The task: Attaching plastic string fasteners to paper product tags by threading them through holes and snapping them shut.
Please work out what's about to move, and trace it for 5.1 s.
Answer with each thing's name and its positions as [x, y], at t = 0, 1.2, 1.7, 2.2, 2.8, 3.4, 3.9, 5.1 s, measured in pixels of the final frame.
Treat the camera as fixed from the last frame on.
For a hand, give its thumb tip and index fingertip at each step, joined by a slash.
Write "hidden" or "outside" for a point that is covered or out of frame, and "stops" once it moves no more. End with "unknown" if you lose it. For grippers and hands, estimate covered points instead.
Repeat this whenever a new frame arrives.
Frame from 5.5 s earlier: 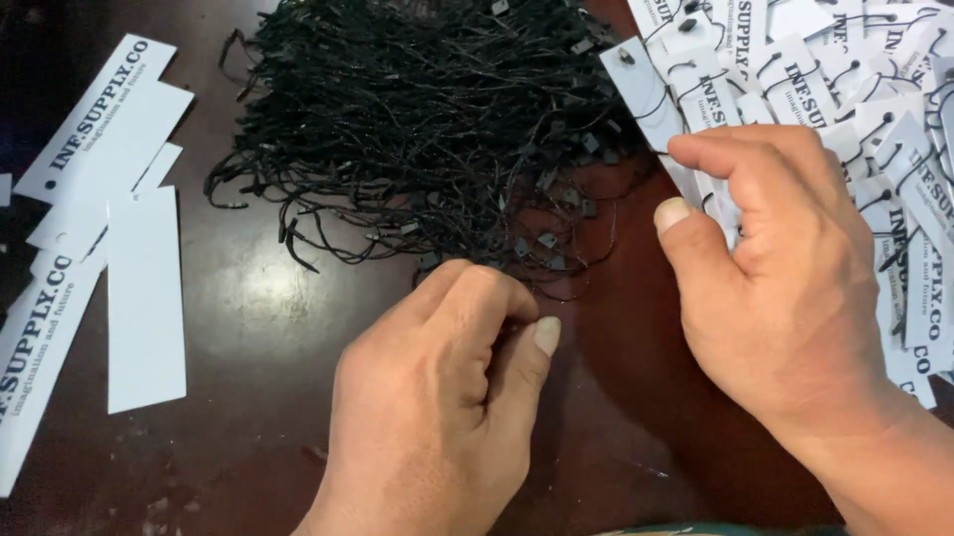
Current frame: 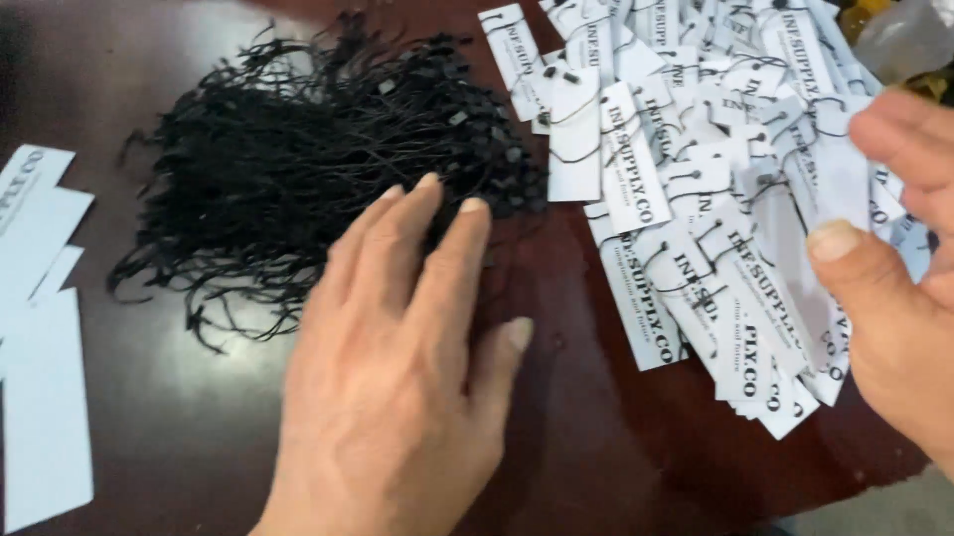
black string fastener: hidden [445, 327] [508, 298] [492, 291] [495, 309] [475, 295] hidden [477, 283]
left hand: [518, 320]/[468, 203] [298, 342]/[283, 300] [469, 314]/[470, 259] [459, 292]/[461, 293] [463, 305]/[471, 309] [341, 318]/[363, 253] [371, 283]/[438, 246] [459, 296]/[467, 304]

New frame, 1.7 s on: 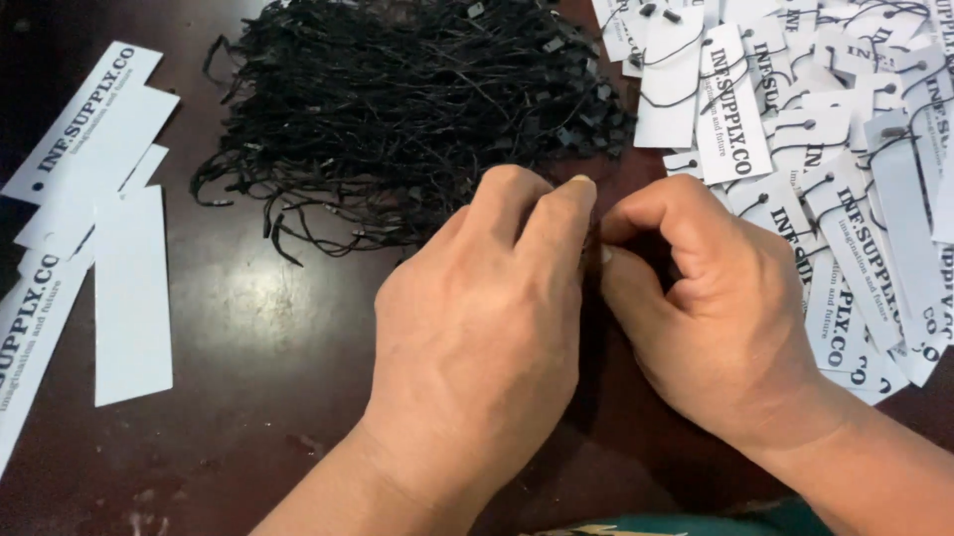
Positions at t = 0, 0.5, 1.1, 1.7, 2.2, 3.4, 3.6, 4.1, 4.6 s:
black string fastener: [592, 246] [585, 231] [593, 246] [567, 234] hidden [574, 219] [571, 212] [626, 173] [597, 186]
left hand: [566, 247]/[576, 190] [551, 229]/[553, 229] [570, 233]/[583, 236] [432, 239]/[463, 174] [477, 200]/[543, 174] [555, 230]/[559, 241] [519, 201]/[518, 230] [448, 120]/[459, 139] [440, 120]/[457, 136]
right hand: [630, 256]/[617, 235] [612, 228]/[621, 232] [601, 271]/[584, 267] [585, 241]/[573, 209] [567, 280]/[557, 241] [593, 218]/[596, 219] [604, 195]/[608, 212] [652, 173]/[656, 155] [621, 183]/[619, 164]

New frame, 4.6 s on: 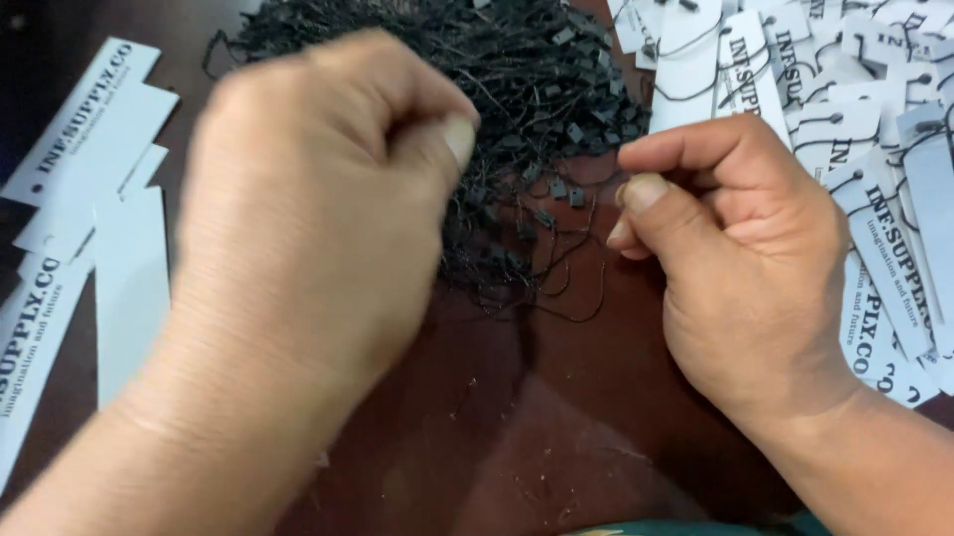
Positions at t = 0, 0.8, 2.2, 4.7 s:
black string fastener: [611, 182] [588, 235] [579, 232] [590, 267]
left hand: [446, 113]/[463, 130] [554, 208]/[538, 217] [550, 220]/[587, 135] [88, 289]/[28, 251]
right hand: [636, 178]/[634, 158] [615, 223]/[597, 189] [567, 244]/[578, 251] [586, 215]/[598, 222]

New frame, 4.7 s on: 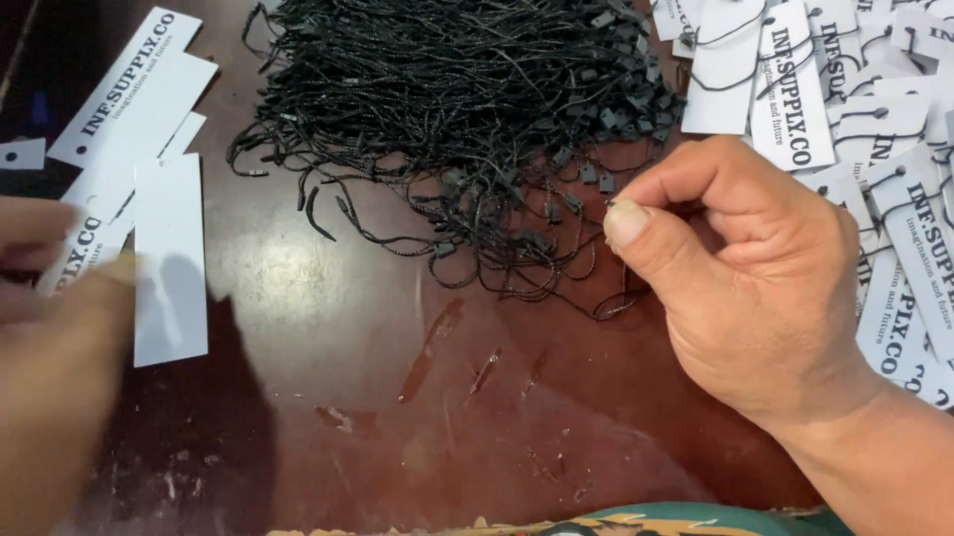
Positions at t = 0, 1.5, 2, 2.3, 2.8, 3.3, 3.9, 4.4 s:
white paper product tag: [143, 134] [125, 143] [175, 154] [225, 165] [402, 204] [500, 195] [523, 183] [543, 193]
black string fastener: [620, 261] [626, 269] [624, 268] [620, 268] [622, 273] [621, 270] [625, 265] [645, 206]
left hand: [128, 261]/[73, 222] [174, 97]/[111, 48] unknown
right hand: [619, 208]/[631, 215] [620, 210]/[630, 222] [616, 204]/[628, 215] [615, 207]/[624, 218] [618, 212]/[627, 225] [615, 206]/[627, 222] [626, 209]/[632, 217] [638, 194]/[657, 201]

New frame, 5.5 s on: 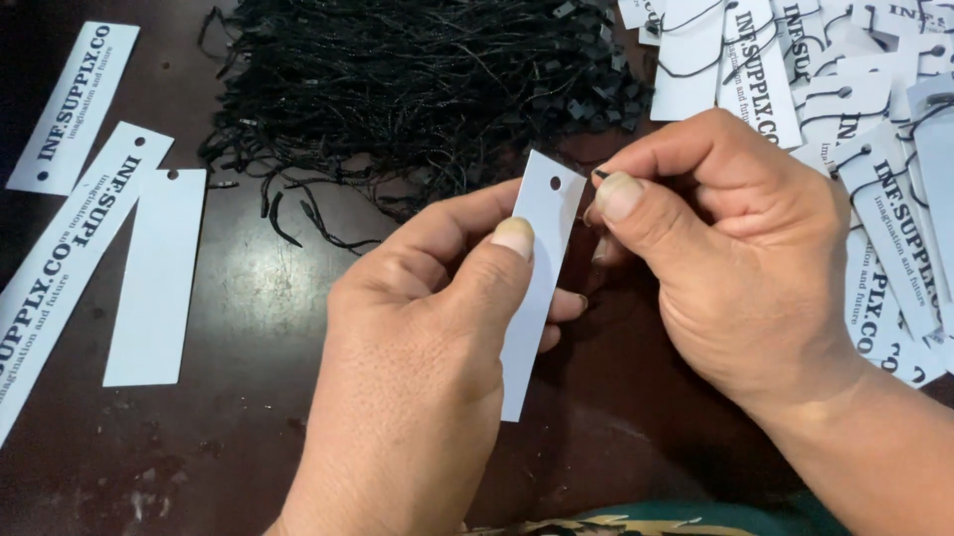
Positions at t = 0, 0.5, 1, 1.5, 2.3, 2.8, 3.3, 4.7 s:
white paper product tag: [531, 283] [542, 289] [563, 257] [640, 328] [619, 248] [632, 215] [536, 325] [559, 319]
black string fastener: [593, 216] [576, 226] [579, 204] [572, 212] [508, 118] [444, 148] [517, 252] [472, 222]
left hand: [548, 212]/[581, 181] [556, 232]/[588, 186] [573, 266]/[588, 199] [554, 225]/[570, 223] [384, 60]/[387, 79] [440, 153]/[442, 161] [522, 258]/[510, 236] [263, 125]/[246, 86]
right hand: [609, 176]/[619, 188] [577, 202]/[583, 208] [574, 202]/[595, 205] [589, 210]/[574, 217] [608, 173]/[600, 170] [641, 139]/[637, 133] [669, 137]/[684, 128] [506, 322]/[506, 260]

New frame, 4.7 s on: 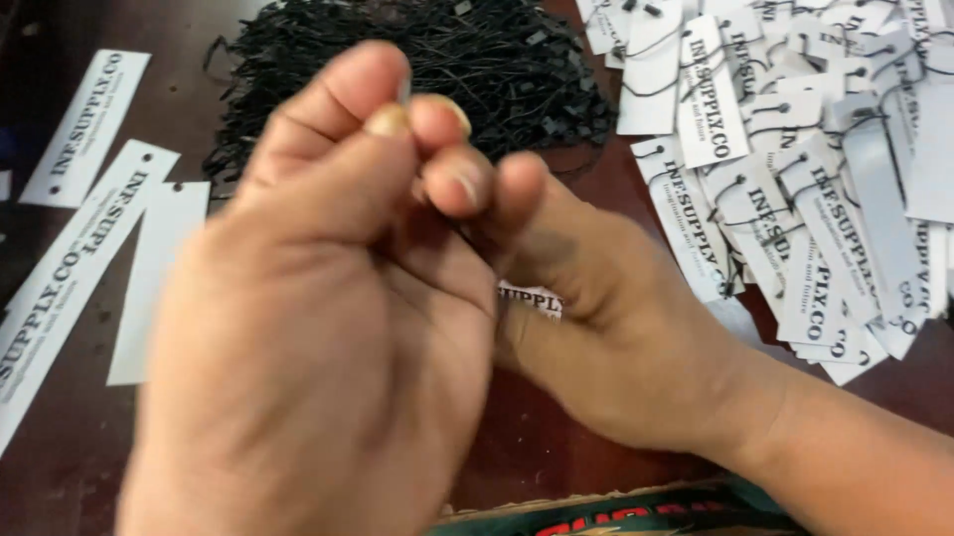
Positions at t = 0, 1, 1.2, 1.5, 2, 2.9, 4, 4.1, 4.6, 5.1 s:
white paper product tag: [529, 302] [688, 253] [705, 212] [666, 166] [690, 222] [634, 242] [562, 263] [557, 259] [524, 232] [557, 219]
black string fastener: [455, 223] [587, 238] [564, 219] [577, 214] [589, 187] [580, 215] [528, 238] [523, 236] [508, 215] [532, 206]
left hand: [272, 139]/[258, 106] [471, 168]/[491, 152] [467, 207]/[480, 204] [513, 266]/[520, 270] [520, 259]/[534, 253] [533, 273]/[543, 237] [611, 151]/[615, 136] [600, 161]/[605, 149] [642, 101]/[646, 106] [576, 181]/[588, 189]
right hand: [484, 307]/[484, 255] [619, 275]/[593, 218] [604, 243]/[629, 188] [640, 185]/[621, 146] [640, 173]/[597, 119] [620, 158]/[541, 145] [576, 166]/[530, 167] [572, 168]/[526, 168] [613, 176]/[561, 164] [581, 207]/[532, 184]

